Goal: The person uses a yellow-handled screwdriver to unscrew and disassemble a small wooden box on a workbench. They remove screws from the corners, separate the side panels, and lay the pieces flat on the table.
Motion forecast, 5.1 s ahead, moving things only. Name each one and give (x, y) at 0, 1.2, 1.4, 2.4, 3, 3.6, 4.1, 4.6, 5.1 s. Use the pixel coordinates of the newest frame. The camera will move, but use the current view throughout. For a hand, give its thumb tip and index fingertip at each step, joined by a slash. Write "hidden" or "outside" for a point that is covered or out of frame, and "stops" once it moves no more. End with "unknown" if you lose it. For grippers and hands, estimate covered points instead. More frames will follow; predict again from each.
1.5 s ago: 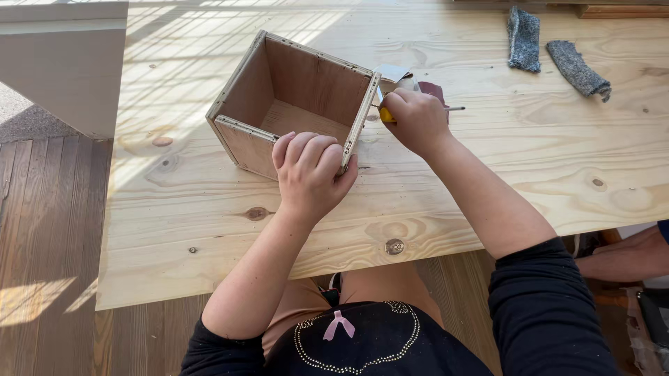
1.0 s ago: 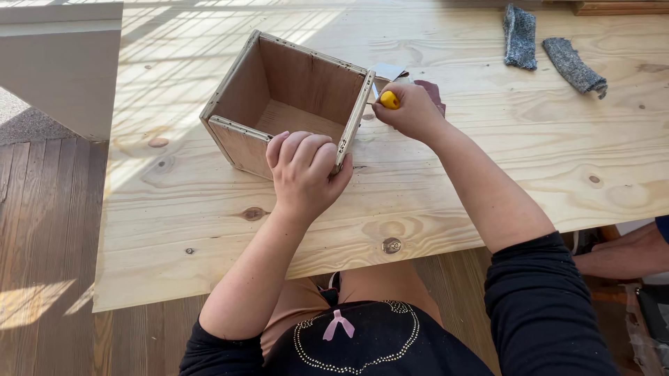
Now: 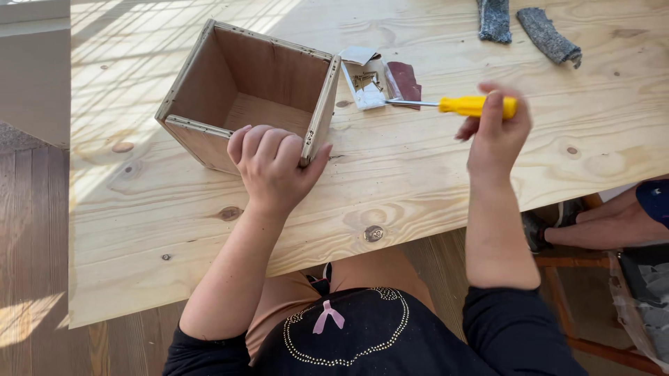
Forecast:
yellow-handled screwdriver: (456, 106) (395, 122) (395, 125) (394, 120) (396, 118) (394, 124) stops
right hand: (492, 98)/(486, 96) (414, 136)/(417, 118) (421, 124)/(412, 115) (427, 121)/(423, 110) (415, 128)/(425, 113) (426, 124)/(424, 114) (436, 117)/(419, 121) (434, 122)/(433, 110) (424, 130)/(427, 113)

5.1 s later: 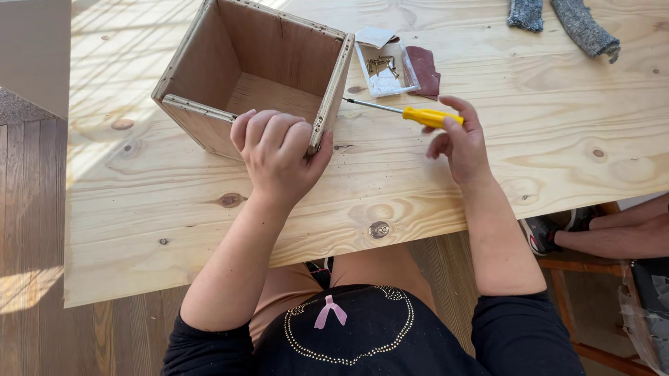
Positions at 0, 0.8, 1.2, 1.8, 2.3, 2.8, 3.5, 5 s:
small wooden box: (256, 77) (256, 77) (256, 77) (258, 76) (263, 78) (255, 78) (240, 86) (244, 85)
yellow-handled screwdriver: (412, 114) (415, 111) (415, 114) (414, 115) (415, 116) (376, 101) (358, 111) (395, 88)
left hand: (324, 132)/(306, 139) (325, 133)/(306, 140) (324, 133)/(306, 140) (326, 133)/(306, 140) (328, 133)/(307, 139) (327, 135)/(304, 143) (316, 139)/(296, 142) (314, 138)/(294, 148)
right hand: (440, 122)/(446, 104) (446, 118)/(448, 101) (451, 113)/(438, 107) (464, 108)/(441, 108) (446, 114)/(445, 111) (367, 112)/(369, 96) (359, 111)/(362, 103) (382, 102)/(392, 93)

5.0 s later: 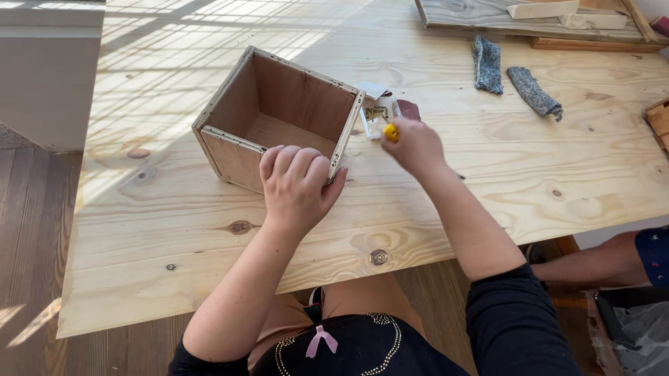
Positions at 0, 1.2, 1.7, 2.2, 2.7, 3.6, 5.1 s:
small wooden box: (280, 122) (294, 121) (293, 120) (293, 120) (294, 119) (294, 119) (285, 106)
yellow-handled screwdriver: (393, 133) (404, 222) (403, 212) (406, 214) (406, 203) (404, 205) (415, 130)
small metal screw: hidden hidden hidden hidden (330, 181) (330, 181) (341, 146)
left hand: (336, 169)/(318, 177) (329, 175)/(328, 168) (330, 176)/(330, 168) (330, 175)/(329, 169) (331, 175)/(329, 169) (332, 175)/(329, 168) (350, 153)/(332, 138)
right hand: (382, 143)/(390, 137) (448, 238)/(436, 228) (452, 221)/(432, 212) (445, 230)/(440, 216) (441, 214)/(448, 202) (449, 214)/(437, 196) (448, 127)/(447, 115)

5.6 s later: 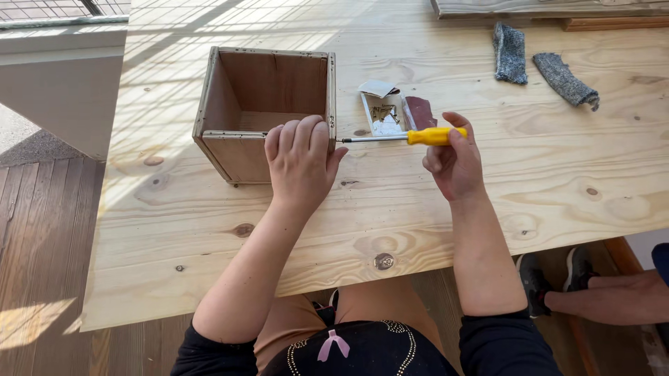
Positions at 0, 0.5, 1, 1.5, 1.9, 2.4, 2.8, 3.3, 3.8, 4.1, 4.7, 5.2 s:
yellow-handled screwdriver: (415, 137) (414, 142) (415, 144) (418, 137) (418, 141) (418, 139) (419, 143) (420, 142) (422, 144) (426, 145) (496, 115) (405, 156)
left hand: (347, 148)/(321, 128) (347, 149)/(322, 129) (347, 149)/(322, 128) (346, 149)/(323, 128) (347, 150)/(323, 128) (346, 150)/(322, 129) (346, 150)/(322, 128) (347, 150)/(323, 129) (350, 147)/(328, 116) (338, 139)/(342, 143) (392, 127)/(395, 128) (324, 140)/(316, 122)
right hand: (456, 127)/(443, 119) (464, 127)/(437, 133) (467, 130)/(439, 125) (457, 133)/(450, 119) (466, 129)/(440, 131) (461, 133)/(448, 121) (466, 129)/(441, 130) (470, 129)/(444, 125) (463, 132)/(442, 133) (466, 132)/(447, 136) (540, 125)/(518, 124) (435, 138)/(424, 146)

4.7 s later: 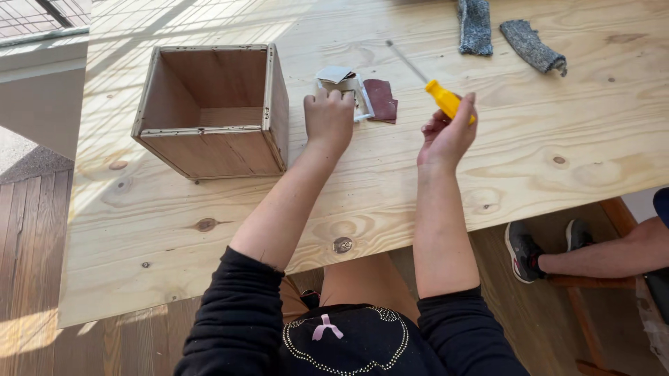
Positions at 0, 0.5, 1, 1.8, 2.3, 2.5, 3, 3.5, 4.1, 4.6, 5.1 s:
yellow-handled screwdriver: (435, 90) (354, 139) (351, 140) (350, 139) (348, 136) (347, 137) (347, 131) (348, 134) (350, 132) stops
left hand: (343, 112)/(346, 113) (238, 131)/(227, 114) (268, 136)/(256, 119) (270, 125)/(258, 113) (261, 124)/(257, 116) stops
right hand: (476, 96)/(458, 97) (380, 119)/(371, 128) (377, 121)/(367, 132) (376, 123)/(369, 133) (392, 108)/(377, 134) (402, 110)/(370, 132) (380, 113)/(373, 121) (393, 108)/(368, 122) (387, 117)/(380, 108) (389, 105)/(372, 120) (382, 108)/(382, 108)

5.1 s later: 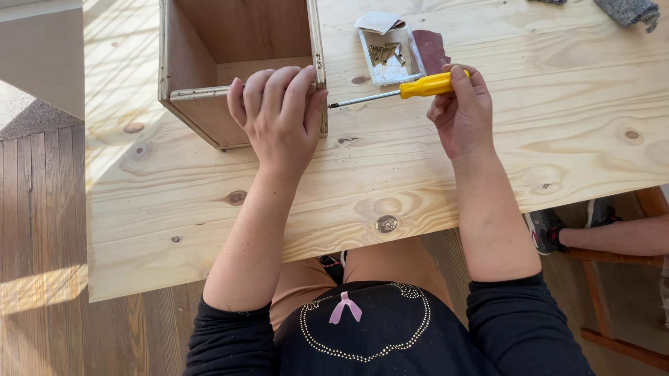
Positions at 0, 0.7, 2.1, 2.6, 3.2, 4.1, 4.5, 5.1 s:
right hand: (453, 67)/(452, 67) (455, 70)/(449, 58) (457, 83)/(442, 76) (464, 65)/(441, 80) (468, 64)/(442, 86) (466, 65)/(443, 71) (466, 62)/(448, 78) (458, 77)/(449, 69)

